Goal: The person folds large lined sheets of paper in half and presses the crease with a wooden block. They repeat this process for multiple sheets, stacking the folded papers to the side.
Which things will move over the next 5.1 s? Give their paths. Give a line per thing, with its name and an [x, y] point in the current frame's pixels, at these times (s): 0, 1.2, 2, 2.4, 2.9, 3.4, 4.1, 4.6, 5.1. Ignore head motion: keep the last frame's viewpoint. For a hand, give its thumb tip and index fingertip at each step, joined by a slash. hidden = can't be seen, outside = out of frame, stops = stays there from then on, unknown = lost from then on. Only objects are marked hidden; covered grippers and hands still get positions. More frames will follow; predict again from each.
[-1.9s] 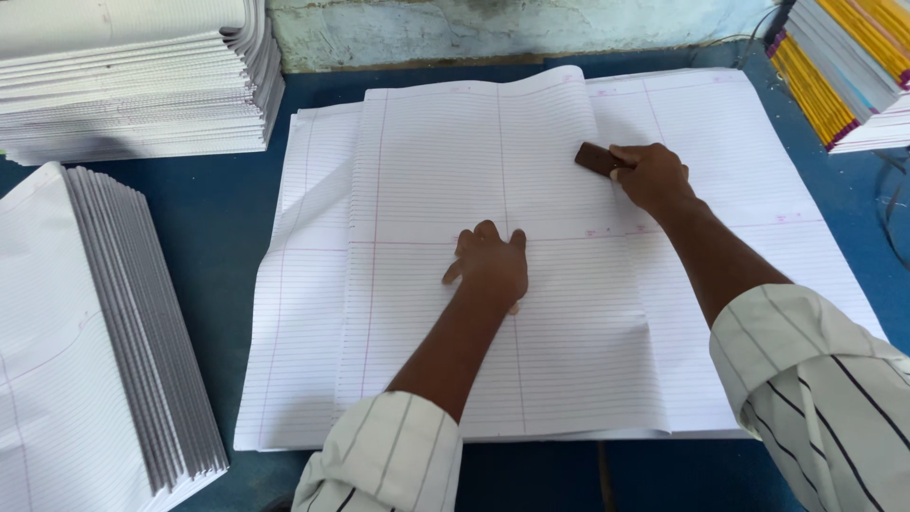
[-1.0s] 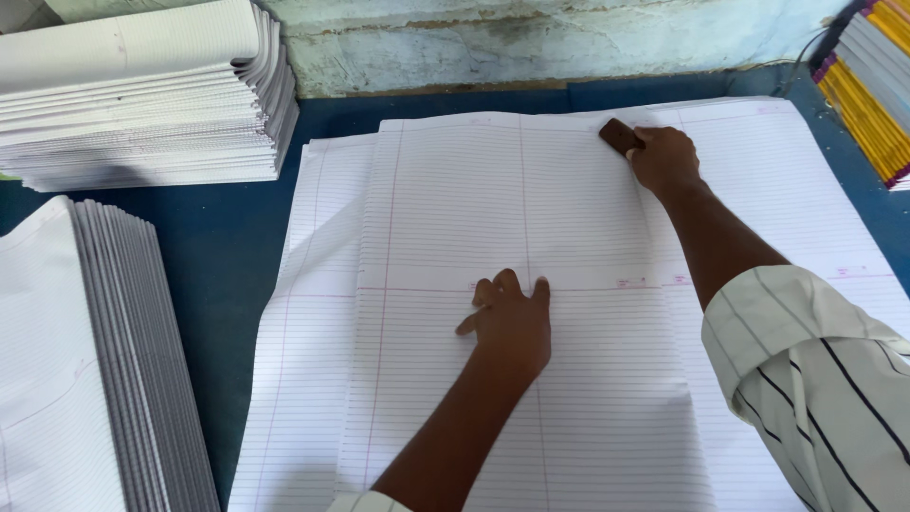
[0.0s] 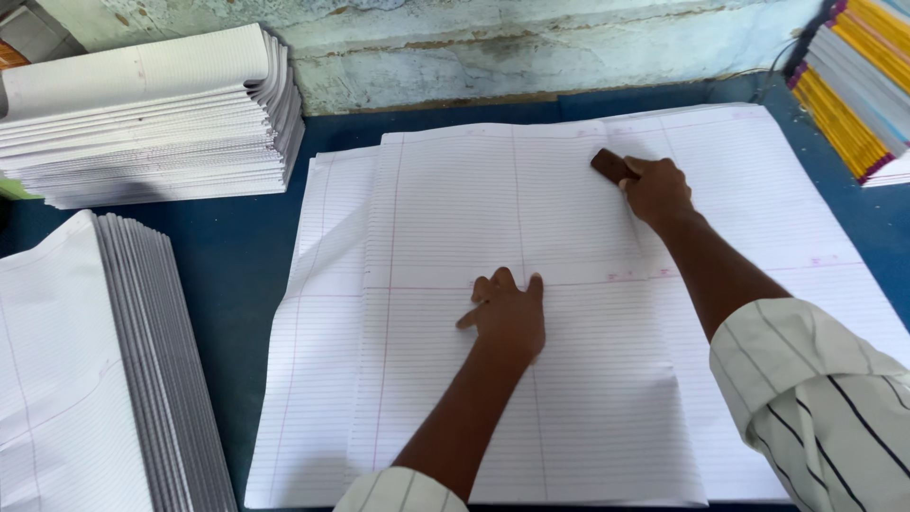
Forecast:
brown wooden block: [616, 168] [648, 286] [663, 364] [680, 415] [692, 448] [715, 419] [790, 327] [836, 370] [836, 370]
large folded lined paper sheet: [523, 299] [513, 276] stops
left hand: [524, 337]/[532, 275] [526, 330]/[531, 293] [547, 374]/[520, 326] [545, 373]/[519, 323] [540, 373]/[513, 321] [543, 370]/[515, 316] [548, 372]/[514, 315] [453, 331]/[436, 315] [372, 316]/[358, 302]
right hand: [621, 183]/[627, 157] [648, 289]/[643, 260] [670, 356]/[650, 326] [689, 397]/[658, 370] [697, 422]/[665, 403] [721, 393]/[692, 376] [796, 325]/[792, 304] [690, 322]/[700, 306] [643, 315]/[659, 301]

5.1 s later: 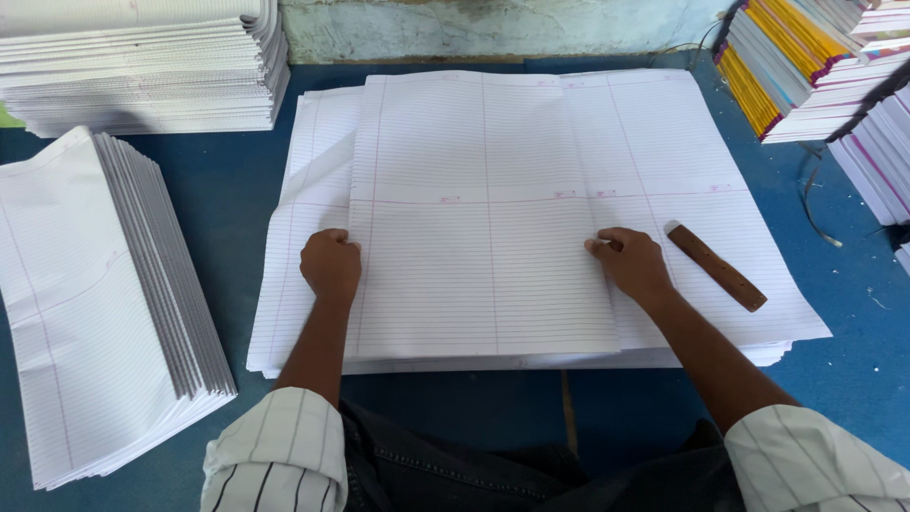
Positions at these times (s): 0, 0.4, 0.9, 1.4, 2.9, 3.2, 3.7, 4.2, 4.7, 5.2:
large folded lined paper sheet: [478, 213] [515, 212] [537, 212] [515, 211] [493, 203] stops
left hand: [355, 247]/[343, 236] [394, 243]/[382, 232] [433, 246]/[420, 236] [432, 244]/[428, 224] [452, 237]/[442, 240] [445, 230]/[438, 238] [436, 238]/[427, 237] stops
right hand: [587, 245]/[602, 237] [628, 225]/[632, 228] [632, 211]/[642, 225] [551, 215]/[562, 225] [461, 239]/[470, 240] [514, 218]/[539, 191] [521, 214]/[543, 187] [515, 220]/[539, 188] [511, 223]/[535, 190] [508, 226]/[527, 192]

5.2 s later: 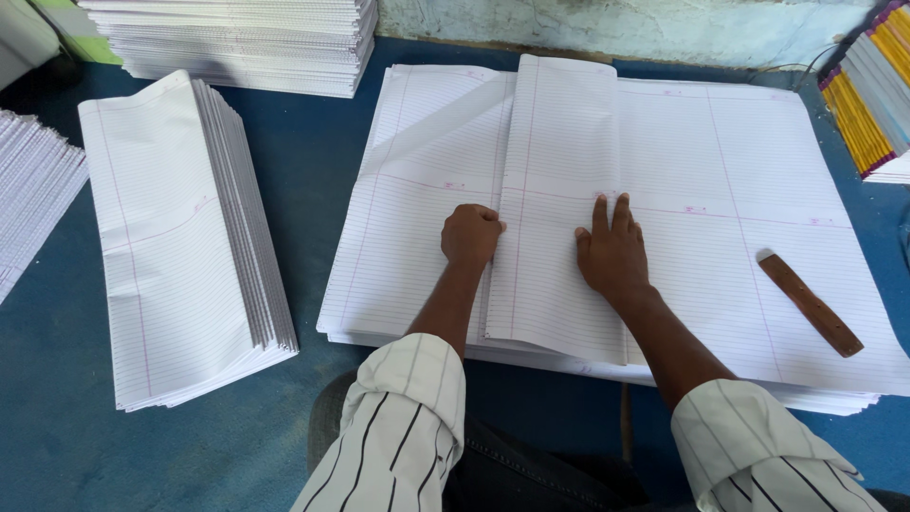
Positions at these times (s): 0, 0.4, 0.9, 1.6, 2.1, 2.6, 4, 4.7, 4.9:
brown wooden block: [809, 303] [809, 303] [809, 303] [809, 303] [788, 298] [767, 282] [618, 220] [618, 165] [617, 152]
left hand: [501, 226]/[496, 223] [493, 224]/[493, 222] [514, 223]/[512, 217] [537, 264]/[517, 225] [533, 263]/[547, 201] [534, 265]/[545, 205] [540, 267]/[529, 206] stops
right hand: [580, 228]/[604, 196] [542, 254]/[603, 197] [546, 256]/[588, 210] [672, 236]/[664, 219] [777, 289]/[782, 260] [757, 287]/[774, 286] [617, 235]/[618, 209] [617, 185]/[618, 165] [616, 171]/[620, 152]

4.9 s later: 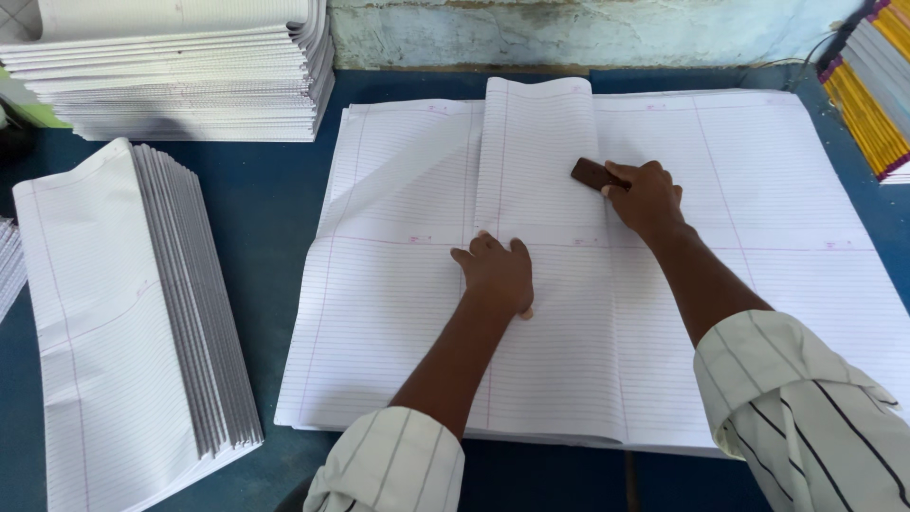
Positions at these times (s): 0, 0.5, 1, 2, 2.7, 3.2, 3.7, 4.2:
brown wooden block: [600, 178] [594, 138] [591, 112] [594, 147] [599, 216] [602, 253] [607, 278] [611, 317]
left hand: [526, 316]/[509, 241] [523, 319]/[506, 242] [515, 314]/[505, 246] [523, 320]/[508, 240] [525, 310]/[516, 242] [522, 299]/[511, 270] [542, 329]/[523, 264] [545, 326]/[526, 256]
right hand: [604, 192]/[606, 169] [599, 156]/[604, 134] [596, 133]/[604, 113] [596, 164]/[601, 141] [597, 226]/[596, 202] [602, 258]/[595, 231] [606, 279]/[600, 253] [611, 310]/[598, 285]

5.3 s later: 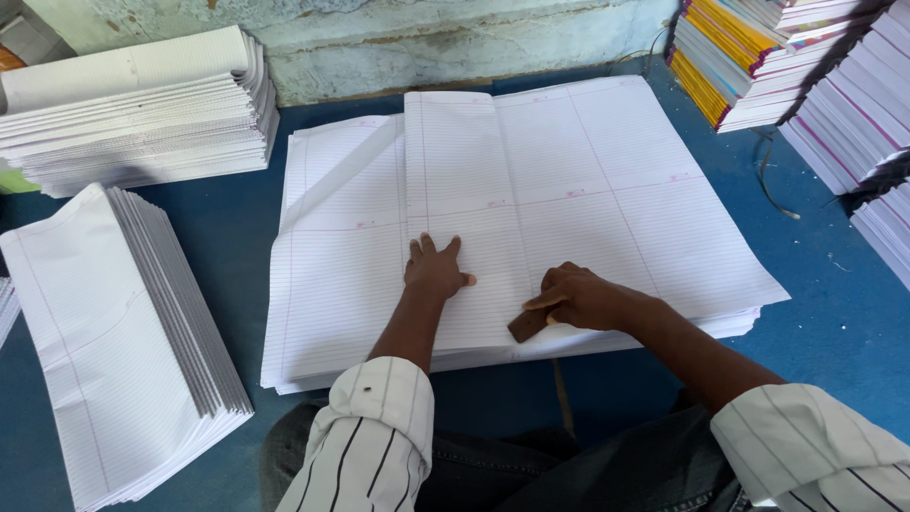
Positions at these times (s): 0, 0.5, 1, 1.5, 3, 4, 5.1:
brown wooden block: [533, 321] [539, 317] [647, 271] [771, 246] hidden [772, 322] [772, 322]
right hand: [551, 320]/[528, 311] [557, 318]/[538, 308] [655, 278]/[644, 266] [770, 249]/[771, 231] [750, 221]/[750, 207] [519, 274]/[533, 261] [507, 264]/[516, 256]

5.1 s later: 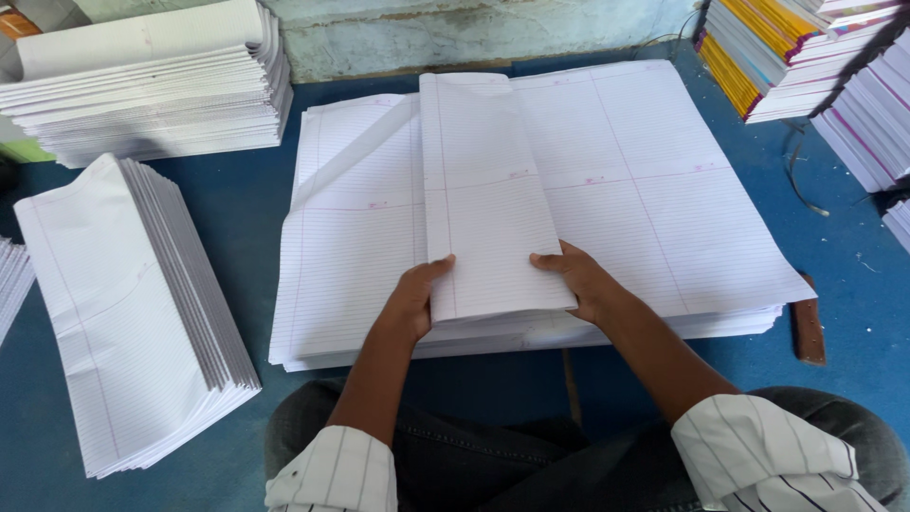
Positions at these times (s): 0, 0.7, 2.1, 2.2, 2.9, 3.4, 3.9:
large folded lined paper sheet: [486, 192] [429, 178] [51, 295] [70, 302] [93, 300] stops
left hand: [452, 256]/[447, 272] [391, 256]/[383, 234] [45, 407]/[23, 388] [53, 413]/[32, 397] [103, 406]/[79, 405] [112, 411]/[74, 414] [117, 395]/[53, 372]
right hand: [531, 254]/[539, 247] [469, 249]/[484, 221] [133, 370]/[146, 315] [143, 377]/[161, 327] [177, 379]/[187, 315] [183, 383]/[195, 320] [182, 331]/[206, 298]

